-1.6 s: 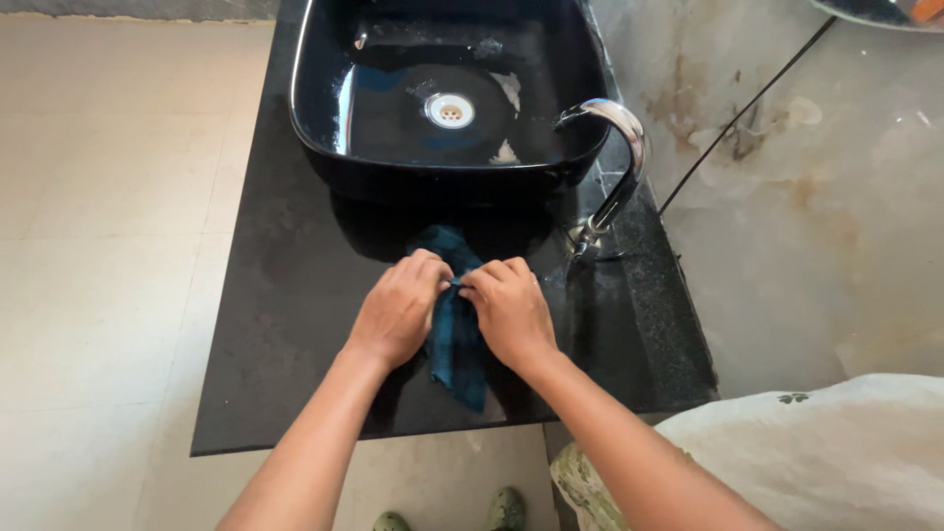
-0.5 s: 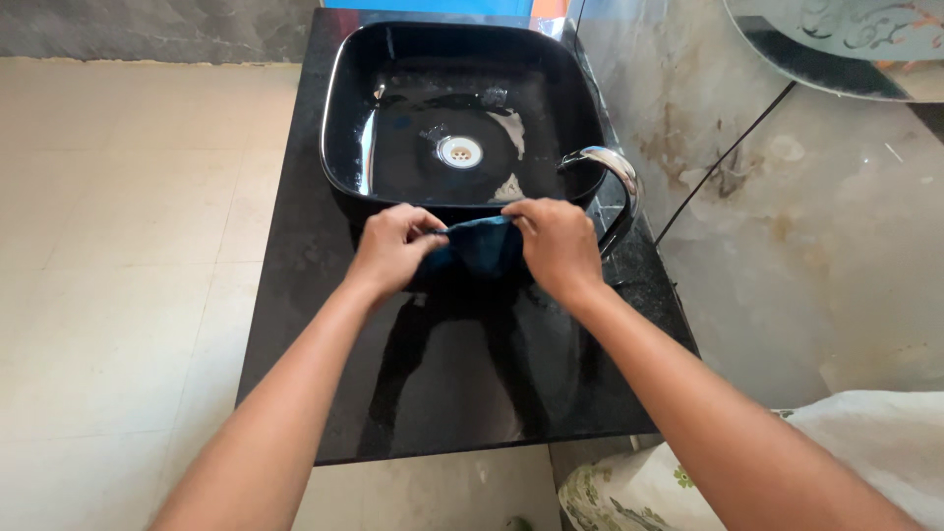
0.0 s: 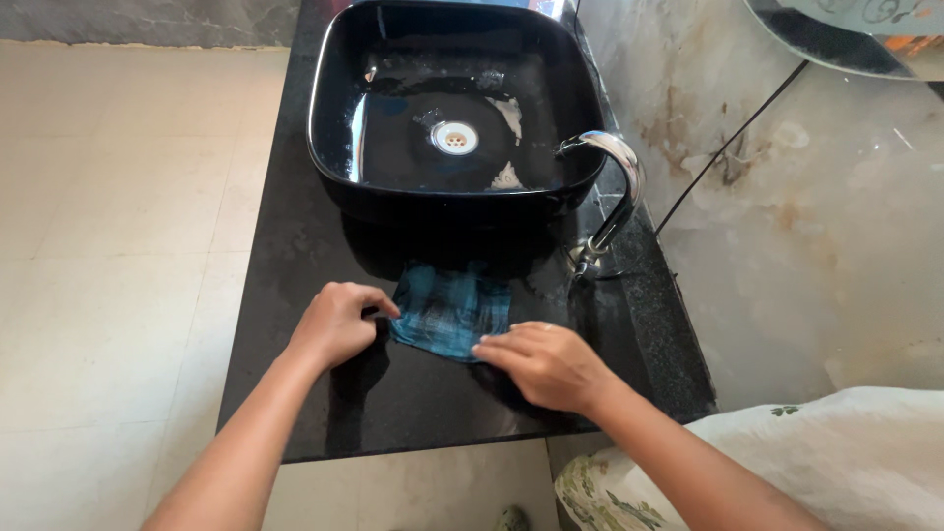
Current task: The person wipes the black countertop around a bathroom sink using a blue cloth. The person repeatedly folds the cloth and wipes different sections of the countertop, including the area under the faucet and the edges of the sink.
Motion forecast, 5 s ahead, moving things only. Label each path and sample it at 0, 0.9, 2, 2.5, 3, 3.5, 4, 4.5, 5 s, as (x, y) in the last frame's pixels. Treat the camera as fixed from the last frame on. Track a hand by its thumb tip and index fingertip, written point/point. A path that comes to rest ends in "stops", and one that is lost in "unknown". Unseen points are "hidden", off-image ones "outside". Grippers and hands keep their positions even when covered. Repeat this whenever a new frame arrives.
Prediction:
blue cloth: (450, 313) (458, 303) (434, 293) (515, 302) (343, 302) (525, 303) (376, 302) (455, 321) (461, 283)
left hand: (360, 321)/(397, 310) (508, 331)/(488, 279) (461, 287)/(440, 245) (539, 302)/(525, 257) (372, 297)/(333, 265) (563, 307)/(542, 259) (402, 299)/(368, 257) (519, 335)/(463, 286) (527, 304)/(474, 248)
right hand: (510, 360)/(481, 350) (566, 322)/(598, 276) (579, 320)/(596, 281) stops

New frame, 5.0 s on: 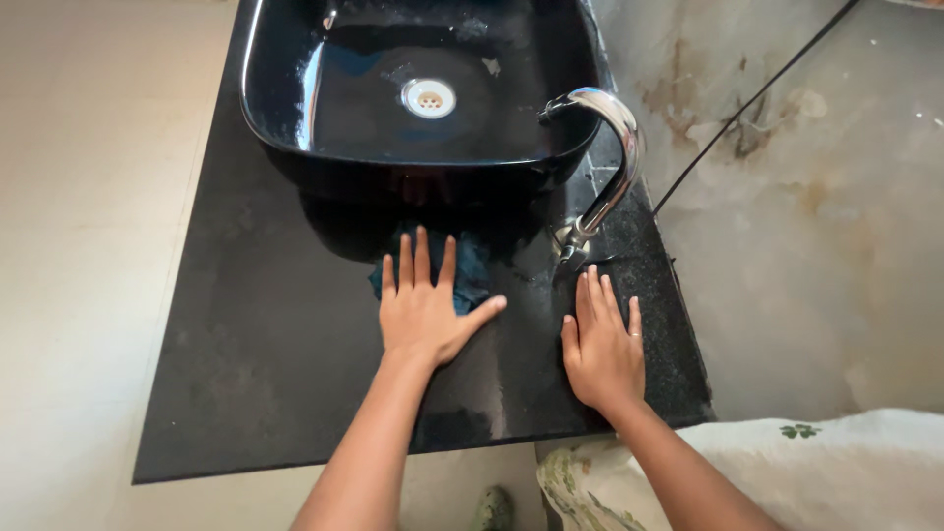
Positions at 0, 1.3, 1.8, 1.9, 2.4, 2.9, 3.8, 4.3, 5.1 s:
blue cloth: (431, 277) (391, 262) (437, 338) (439, 332) (465, 301) (421, 276) (389, 326) (368, 261) (356, 253)
left hand: (504, 301)/(446, 237) (442, 260)/(391, 214) (497, 373)/(470, 310) (500, 361)/(471, 297) (528, 343)/(493, 280) (457, 290)/(432, 232) (429, 349)/(400, 289) (416, 278)/(384, 227) (405, 258)/(366, 215)

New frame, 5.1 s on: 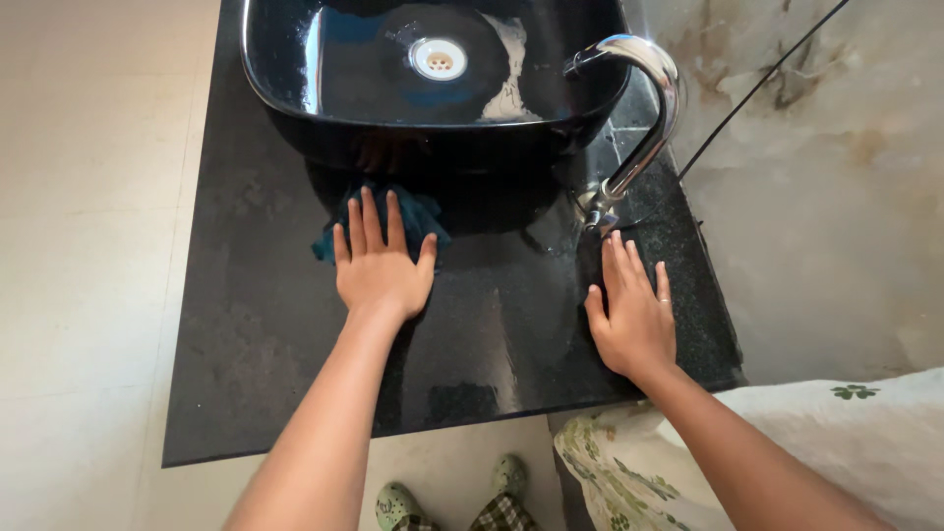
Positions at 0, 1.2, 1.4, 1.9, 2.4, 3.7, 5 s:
blue cloth: (379, 232) (506, 257) (519, 317) (522, 253) (517, 321) (515, 230) (515, 249)
left hand: (430, 235)/(387, 191) (572, 289)/(530, 227) (589, 361)/(554, 293) (586, 286)/(544, 219) (576, 362)/(546, 299) (417, 278)/(402, 226) (416, 279)/(400, 229)
right hand: (593, 292)/(611, 239) (596, 293)/(616, 242) (598, 294)/(613, 246) (600, 291)/(615, 243) (614, 285)/(614, 256) (457, 231)/(478, 181) (472, 270)/(492, 218)

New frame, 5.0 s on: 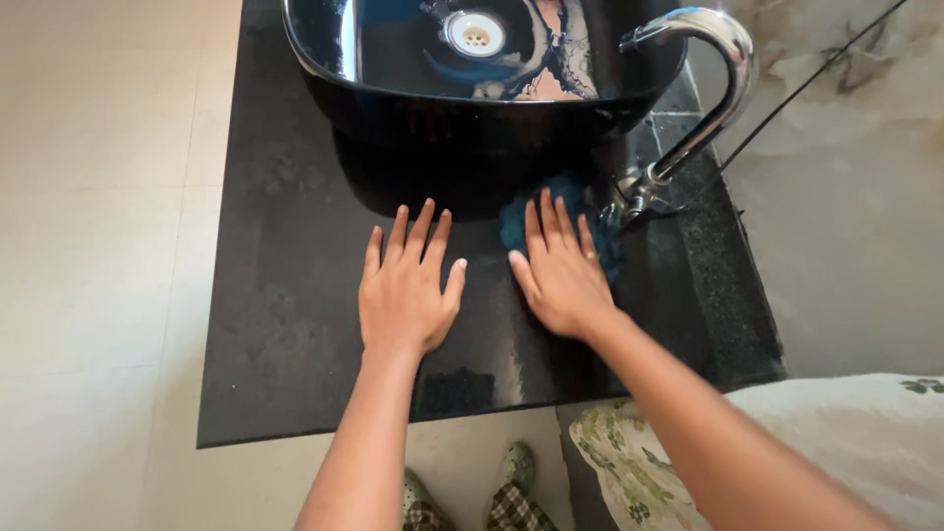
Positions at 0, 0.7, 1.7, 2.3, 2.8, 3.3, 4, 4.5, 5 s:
blue cloth: (559, 236) (605, 253) (706, 261) (690, 326) (694, 253) (700, 220) (714, 249) (667, 336) (627, 336)
left hand: (458, 265)/(442, 212) (457, 263)/(439, 208) (465, 266)/(446, 213) (461, 262)/(444, 221) (482, 254)/(466, 204) stops
right hand: (513, 258)/(535, 203) (561, 274)/(565, 216) (660, 261)/(687, 219) (677, 318)/(675, 289) (647, 242)/(680, 205) (654, 213)/(677, 170) (675, 253)/(696, 209) (623, 326)/(658, 282) (611, 343)/(596, 300)

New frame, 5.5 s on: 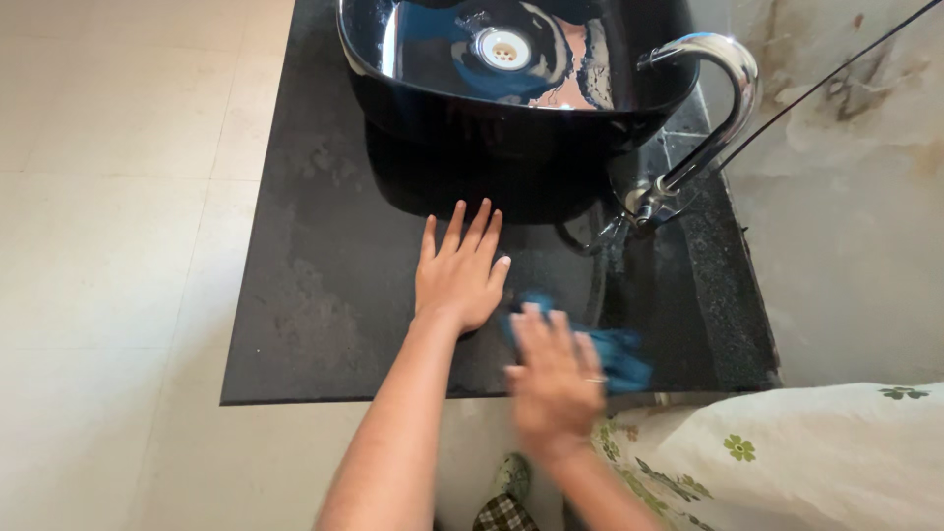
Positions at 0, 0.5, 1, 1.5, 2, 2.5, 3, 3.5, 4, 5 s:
blue cloth: (578, 348) (602, 331) (603, 334) (504, 334) (575, 310) (665, 297) (591, 275) (582, 236) (577, 266) (573, 293)
left hand: (505, 260)/(495, 210) (499, 272)/(492, 219) (462, 289)/(443, 231) (450, 289)/(440, 238) (446, 287)/(436, 237) (459, 256)/(447, 208) (464, 256)/(452, 209) (484, 254)/(457, 204) (478, 250)/(456, 204) (471, 243)/(458, 201)
right hand: (516, 366)/(524, 318) (563, 350)/(569, 296) (585, 353)/(577, 300) (441, 364)/(470, 308) (533, 325)/(547, 269) (617, 293)/(645, 249) (546, 293)/(562, 242) (534, 239)/(557, 192) (534, 288)/(560, 237) (531, 307)/(552, 261)

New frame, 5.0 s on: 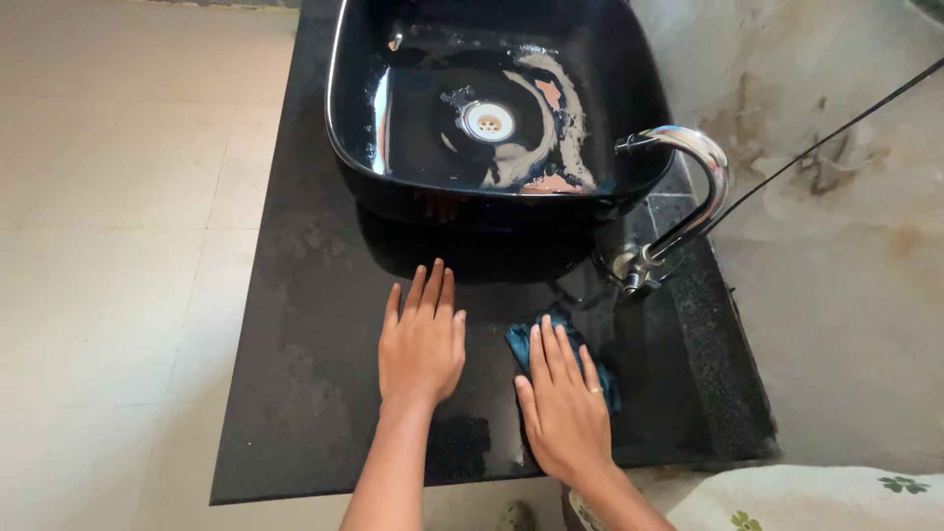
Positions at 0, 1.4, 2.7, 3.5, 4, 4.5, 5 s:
blue cloth: (561, 361) (532, 302) (486, 286) (501, 392) (457, 291) (474, 398) (493, 295)
left hand: (458, 314)/(445, 271) (459, 310)/(446, 268) (452, 305)/(444, 264) (409, 313)/(389, 267) (407, 306)/(394, 264) stops
right hand: (519, 377)/(539, 328) (504, 296)/(532, 248) (470, 276)/(488, 233) (473, 398)/(493, 341) (430, 284)/(454, 236) (456, 399)/(481, 334) (465, 288)/(517, 240)

